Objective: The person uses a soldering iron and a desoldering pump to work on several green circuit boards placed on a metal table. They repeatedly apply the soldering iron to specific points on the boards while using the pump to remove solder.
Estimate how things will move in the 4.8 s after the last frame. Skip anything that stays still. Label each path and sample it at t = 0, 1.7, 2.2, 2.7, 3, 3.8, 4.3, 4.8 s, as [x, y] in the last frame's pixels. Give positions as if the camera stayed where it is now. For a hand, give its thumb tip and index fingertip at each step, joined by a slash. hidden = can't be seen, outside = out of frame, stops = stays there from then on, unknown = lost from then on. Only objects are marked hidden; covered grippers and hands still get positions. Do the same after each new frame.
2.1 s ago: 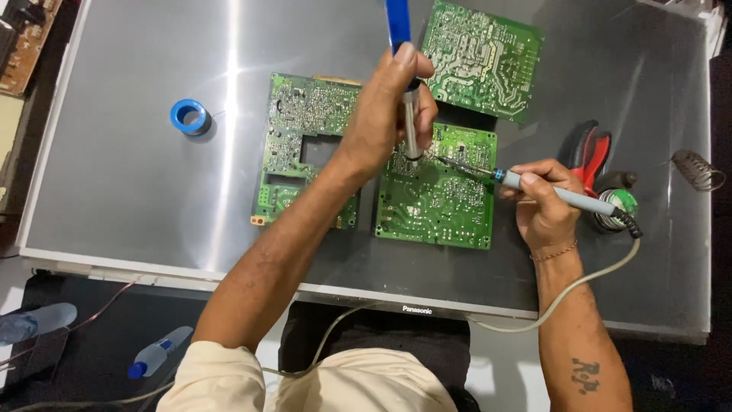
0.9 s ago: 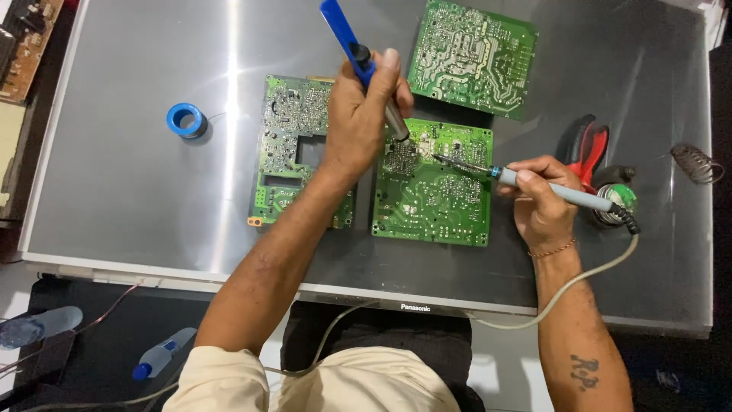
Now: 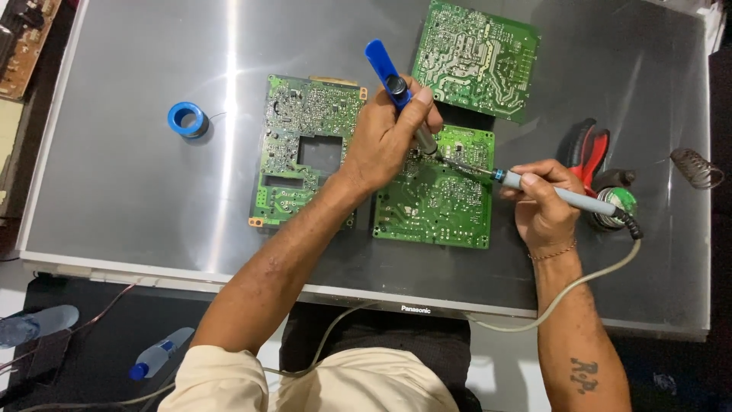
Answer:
blue and silver desoldering pump: [404, 103] hidden hidden outside [506, 235] [559, 254] [550, 268] [543, 255]
light blue corded soldering iron: [528, 184] [651, 224] [633, 211] [645, 222] [674, 254] [658, 278] [652, 269] [674, 290]
round metal flux tin: [613, 213] [612, 207] [600, 193] [606, 202] [620, 217] [596, 256] [579, 266] [573, 248]
green tin lid: [618, 204] [618, 204] [606, 190] [611, 199] [637, 219] [618, 258] [603, 276] [621, 285]
right hand: [525, 176]/[516, 173] [593, 206]/[652, 210] [579, 200]/[634, 197] [586, 202]/[647, 207] [611, 227]/[675, 236] [602, 252]/[648, 249] [590, 255]/[630, 271] [574, 281]/[653, 278]

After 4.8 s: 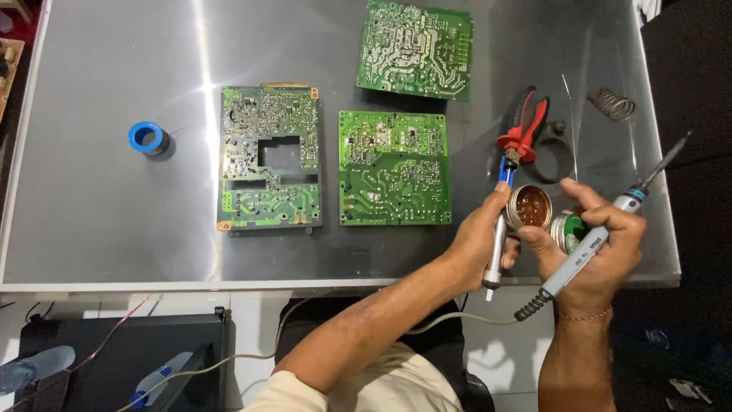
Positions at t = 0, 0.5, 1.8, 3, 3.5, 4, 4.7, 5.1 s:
blue and silver desoldering pump: [501, 217] [497, 217] [494, 232] [501, 228] [450, 238] [313, 243] [256, 157] [292, 64]
light blue corded soldering iron: [609, 224] [621, 246] [603, 241] [613, 244] [626, 206] [607, 171] [664, 229] [636, 215]
round metal flux tin: [530, 208] [529, 204] [547, 235] [556, 230] [581, 184] [566, 156] [554, 158] [554, 158]
green tin lid: [570, 232] [567, 247] hidden hidden hidden hidden hidden hidden
left hand: [505, 185]/[521, 219] [501, 187]/[527, 216] [522, 212]/[520, 220] [546, 209]/[530, 219] [486, 236]/[485, 221] [349, 248]/[351, 223] [283, 134]/[297, 130] [314, 37]/[318, 39]
right hand: [523, 233]/[591, 217] [593, 227]/[620, 234] [598, 231]/[601, 227] [527, 251]/[596, 235] [554, 199]/[620, 191] [542, 172]/[598, 163] [716, 256]/[675, 199] [651, 199]/[638, 211]

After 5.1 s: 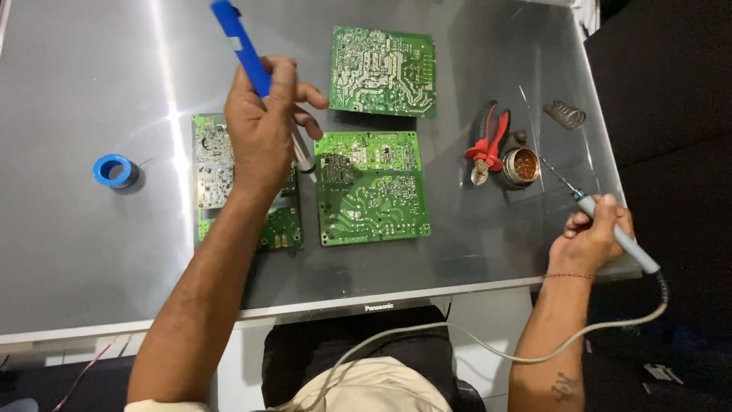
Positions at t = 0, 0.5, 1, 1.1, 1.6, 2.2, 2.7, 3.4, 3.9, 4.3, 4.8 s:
blue and silver desoldering pump: [268, 95] [258, 117] [259, 118] [258, 118] [260, 119] [232, 104] [247, 107] [246, 109] [249, 109] stops
light blue corded soldering iron: [599, 215] [596, 206] [589, 204] [589, 203] [607, 216] [491, 147] [459, 136] [456, 141] stops
left hand: [288, 69]/[292, 70] [286, 92]/[281, 96] [286, 96]/[283, 99] [286, 97]/[283, 99] [288, 99]/[284, 101] [248, 81]/[249, 78] [263, 88]/[262, 90] [260, 89]/[259, 90] [263, 90]/[261, 91] stops
right hand: [610, 199]/[600, 211] [597, 187]/[592, 201] [587, 185]/[585, 198] [589, 185]/[585, 199] [613, 200]/[610, 213] [482, 133]/[483, 144] [450, 122]/[449, 128] [449, 128]/[447, 134] [447, 129]/[446, 135] stops

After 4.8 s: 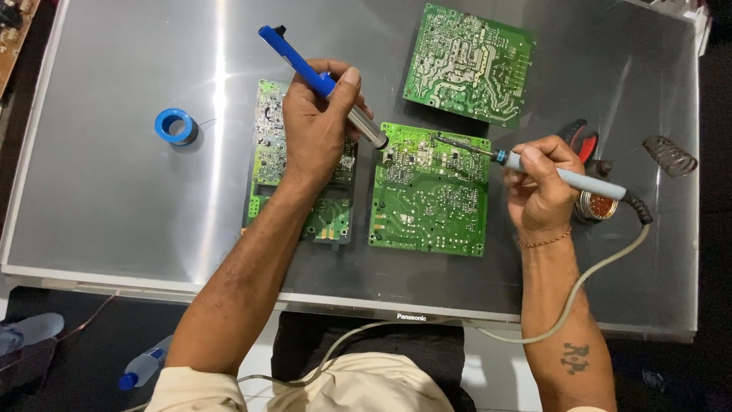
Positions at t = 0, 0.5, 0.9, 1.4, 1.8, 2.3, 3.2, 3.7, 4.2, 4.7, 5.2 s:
blue and silver desoldering pump: [329, 92] [329, 91] [330, 90] [342, 98] [350, 104] [336, 80] [366, 88] [350, 93] [361, 89] [350, 82] [361, 94]
light blue corded soldering iron: [533, 166] [545, 167] [545, 169] [545, 179] [525, 197] [533, 195] [527, 203] [523, 199] [531, 193] [504, 196] [504, 197]
left hand: [351, 73]/[346, 73] [353, 74]/[347, 73] [353, 75]/[348, 75] [365, 91]/[359, 84] [375, 103]/[370, 97] [354, 72]/[355, 43] [355, 39]/[395, 68] [364, 70]/[363, 68] [369, 75]/[367, 70] [361, 66]/[361, 66] [379, 88]/[376, 84]
right hand: [527, 150]/[521, 155] [542, 150]/[532, 159] [539, 154]/[539, 165] [542, 168]/[532, 157] [521, 185]/[515, 184] [531, 183]/[523, 184] [521, 192]/[513, 189] [518, 186]/[512, 186] [526, 180]/[520, 183] [496, 185]/[492, 183] [495, 185]/[489, 184]

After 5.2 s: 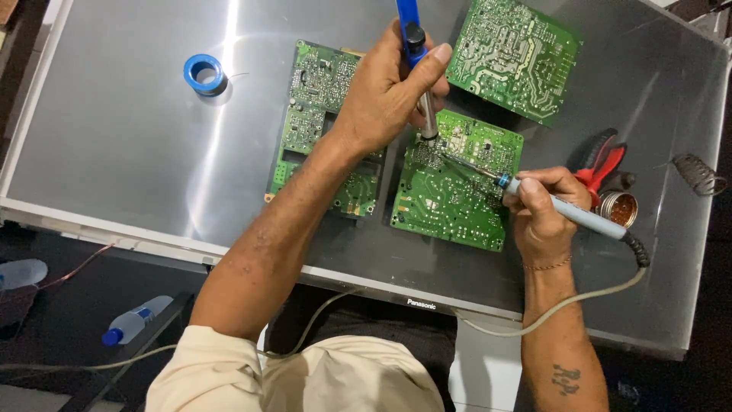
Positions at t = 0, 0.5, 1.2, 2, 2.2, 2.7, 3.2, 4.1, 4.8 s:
blue and silver desoldering pump: [419, 62] [399, 46] [434, 86] [436, 88] [437, 88] [444, 94] [428, 111] stops
light blue corded soldering iron: [534, 193] [553, 198] [553, 225] [542, 223] stops
left hand: [442, 56]/[434, 55] [420, 29]/[415, 33] [461, 83]/[452, 81] [461, 88]/[459, 78] [461, 90]/[460, 79] [470, 96]/[465, 92] [453, 107]/[446, 104] [442, 105]/[438, 100] [441, 106]/[438, 102]
right hand: [527, 180]/[520, 179] [548, 186]/[542, 186] [550, 210]/[544, 210] [537, 210]/[530, 208] [540, 210]/[534, 208] [536, 209]/[528, 207] [532, 204]/[526, 208] stops

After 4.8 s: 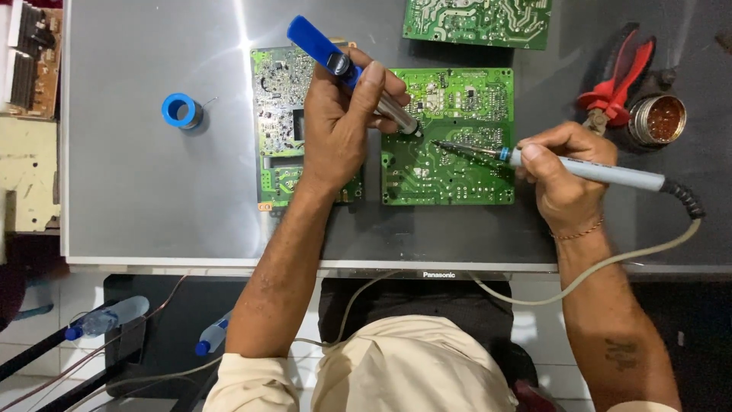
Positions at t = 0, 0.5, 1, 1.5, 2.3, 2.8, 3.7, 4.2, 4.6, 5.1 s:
light blue corded soldering iron: [548, 162] [551, 163] [554, 164] [554, 161] [559, 165] [559, 164] [565, 168] [550, 177] stops
right hand: [527, 147]/[525, 148] [533, 148]/[531, 148] [535, 148]/[532, 151] [538, 146]/[534, 150] [541, 151]/[541, 152] [542, 150]/[541, 155] [549, 152]/[548, 154] [539, 161]/[536, 163] stops

